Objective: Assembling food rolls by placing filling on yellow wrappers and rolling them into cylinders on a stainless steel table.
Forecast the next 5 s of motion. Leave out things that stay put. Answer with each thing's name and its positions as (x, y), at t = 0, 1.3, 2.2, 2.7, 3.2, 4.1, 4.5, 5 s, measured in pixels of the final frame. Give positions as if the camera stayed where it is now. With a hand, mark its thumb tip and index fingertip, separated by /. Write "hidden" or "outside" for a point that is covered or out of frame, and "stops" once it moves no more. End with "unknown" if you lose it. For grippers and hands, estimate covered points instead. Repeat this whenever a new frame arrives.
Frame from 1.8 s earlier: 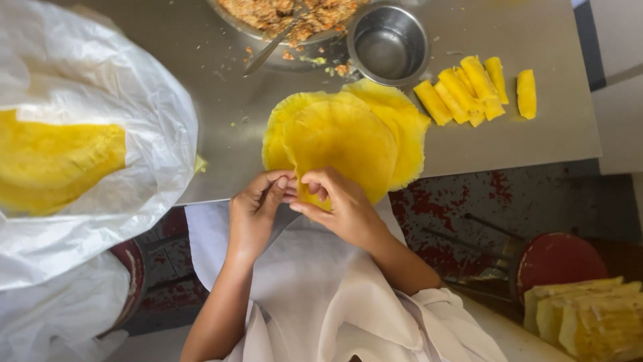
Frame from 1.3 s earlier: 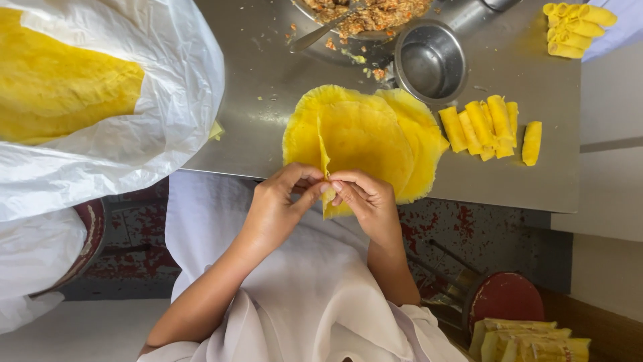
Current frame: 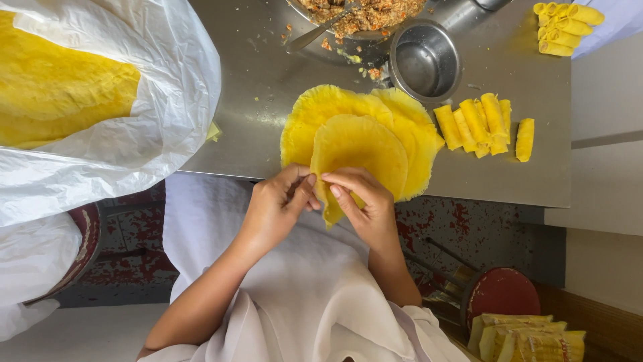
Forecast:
metal fork: (318, 31) (318, 31) (318, 31) (318, 31) (318, 31) (318, 31) (318, 31) outside
stack of yellow wrappers: (367, 119) (367, 119) (367, 119) (350, 151) (354, 158) (68, 13) stops
yellow wrapper: (354, 166) (335, 196) (257, 173) (44, 188) (54, 239) (284, 197) (303, 129) (301, 140)
yellow wrapper: hidden hidden (346, 163) (350, 124) (336, 125) hidden hidden hidden
left hand: (316, 178)/(320, 188) (308, 198)/(339, 176) (206, 141)/(223, 136) (51, 235)/(95, 214) (6, 338)/(19, 317) (265, 183)/(277, 159) (276, 176)/(293, 163) (268, 180)/(292, 172)
right hand: (331, 185)/(324, 174) (353, 168)/(350, 147) (374, 141)/(367, 141) (389, 125)/(394, 123) (350, 144)/(341, 119) (317, 172)/(290, 149) (349, 163)/(329, 134) (362, 3)/outside

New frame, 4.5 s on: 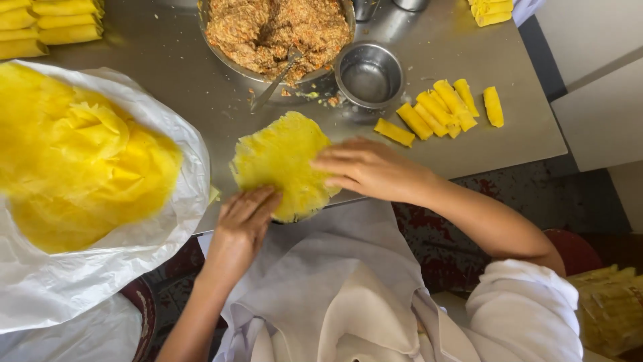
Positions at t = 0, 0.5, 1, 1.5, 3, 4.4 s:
metal fork: (275, 82) (295, 40) (305, 17) (344, 123) (278, 77) (278, 77)
yellow wrapper: (284, 166) (287, 175) (287, 175) (287, 175) (272, 151) (281, 176)
left hand: (270, 213)/(281, 197) (266, 218)/(282, 206) (276, 218)/(292, 208) (279, 220)/(280, 220) (270, 163)/(266, 153) (266, 204)/(274, 191)
right hand: (329, 182)/(302, 164) (294, 53)/(275, 29) (286, 14)/(290, 31) (342, 110)/(336, 115) (284, 162)/(281, 157) (309, 197)/(295, 195)

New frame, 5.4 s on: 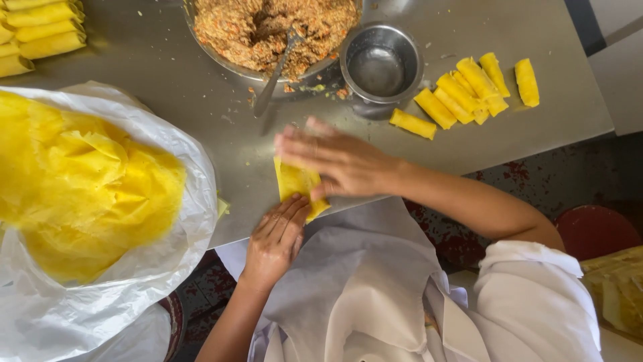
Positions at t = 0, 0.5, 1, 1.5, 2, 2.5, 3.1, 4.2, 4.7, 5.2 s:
yellow wrapper: (299, 186) (301, 187) (297, 178) (296, 175) (295, 164) (295, 162) (428, 87) (456, 69) stops
yellow wrapper: hidden hidden hidden hidden hidden hidden (123, 180) (262, 204) (307, 153) (310, 171)
left hand: (303, 220)/(309, 205) (296, 220)/(303, 207) (283, 194)/(293, 187) (282, 177)/(289, 172) (273, 170)/(283, 162) (286, 170)/(292, 151) (199, 201)/(194, 191) (255, 206)/(272, 187) (262, 186)/(278, 180) (307, 228)/(307, 221)
right hand: (312, 199)/(277, 157) (299, 162)/(283, 125) (318, 184)/(313, 185) (310, 170)/(311, 175) (313, 157)/(304, 157) (297, 169)/(298, 159) (444, 105)/(451, 80) (264, 232)/(242, 124) (359, 177)/(329, 184) (284, 136)/(247, 91)

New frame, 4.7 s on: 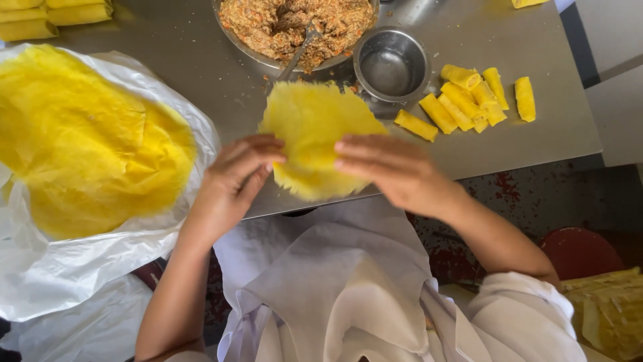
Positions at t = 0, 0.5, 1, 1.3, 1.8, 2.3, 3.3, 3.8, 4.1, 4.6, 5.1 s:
metal fork: (298, 55) (298, 55) (290, 4) outside (376, 139) (389, 142) (287, 52) stops
yellow wrapper: (316, 139) (315, 161) (314, 156) (314, 156) (314, 156) (314, 156) (309, 144) (300, 144) (305, 151) (323, 160) (322, 166)
left hand: (272, 162)/(288, 157) (308, 213)/(309, 207) (291, 206)/(309, 202) (295, 207)/(310, 202) (303, 207)/(304, 211) (304, 207)/(305, 214) (307, 174)/(309, 178) (310, 173)/(315, 167) (281, 184)/(282, 176) (324, 190)/(331, 178) (324, 195)/(334, 183)
right hand: (365, 164)/(337, 165) (295, 123)/(267, 74) outside (285, 1)/(297, 26) (379, 130)/(371, 136) (397, 129)/(384, 134) (343, 165)/(332, 154) (335, 165)/(322, 156) (339, 171)/(325, 160) (345, 175)/(340, 142) (332, 171)/(313, 131)

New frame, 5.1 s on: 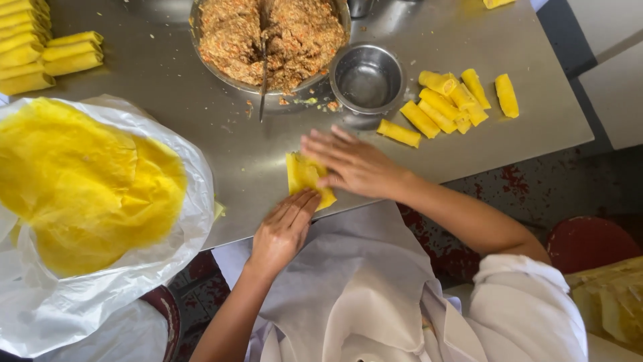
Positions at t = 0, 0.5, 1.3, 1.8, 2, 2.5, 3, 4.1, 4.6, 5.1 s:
yellow wrapper: (308, 181) (309, 177) (305, 170) (304, 159) (305, 157) (330, 207) (493, 76) (492, 89) stops
yellow wrapper: hidden hidden hidden hidden hidden hidden hidden (219, 161) (288, 169) (292, 181)
left hand: (311, 209)/(319, 197) (308, 213)/(321, 202) (293, 168)/(296, 166) (289, 156)/(295, 156) (292, 175)/(302, 161) (317, 214)/(323, 194) (308, 193)/(311, 184) (249, 189)/(254, 180) (266, 210)/(274, 204) (310, 228)/(306, 231)
right hand: (316, 186)/(294, 149) (330, 211)/(307, 188) (318, 163)/(316, 168) (317, 150)/(313, 153) (315, 162)/(307, 157) (331, 200)/(316, 182) (497, 86)/(498, 70) (398, 149)/(406, 108) (339, 158)/(320, 162) (264, 114)/(258, 115)

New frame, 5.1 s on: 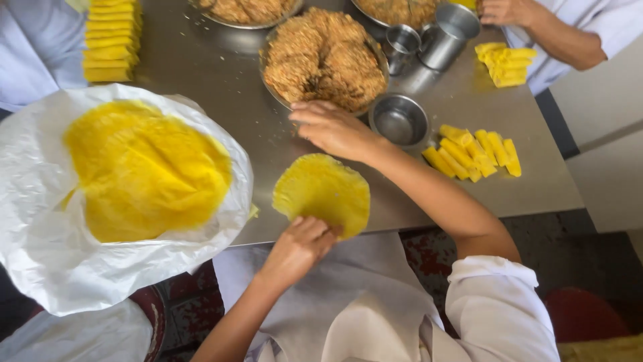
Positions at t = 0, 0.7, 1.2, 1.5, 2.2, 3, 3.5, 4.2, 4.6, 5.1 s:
metal fork: (313, 93) (340, 65) (374, 188) (375, 192) (311, 102) (308, 108) stops
yellow wrapper: (321, 196) (319, 201) (319, 201) (319, 201) (321, 190) (314, 186) (303, 182) (318, 180) stops
left hand: (335, 238)/(330, 241) (312, 240)/(328, 228) (314, 240)/(308, 247) (312, 237)/(312, 242) (309, 200)/(306, 202) (305, 210)/(305, 200) (289, 205)/(294, 198) (316, 204)/(320, 191) (315, 199)/(322, 189) (311, 204)/(321, 197)
right hand: (310, 134)/(305, 134) (342, 59)/(330, 66) (383, 174)/(377, 179) (386, 180)/(378, 184) (323, 108)/(314, 100) (352, 208)/(340, 193) (334, 197)/(323, 187) (335, 194)/(319, 151) (352, 169)/(343, 154) (342, 196)/(325, 185)

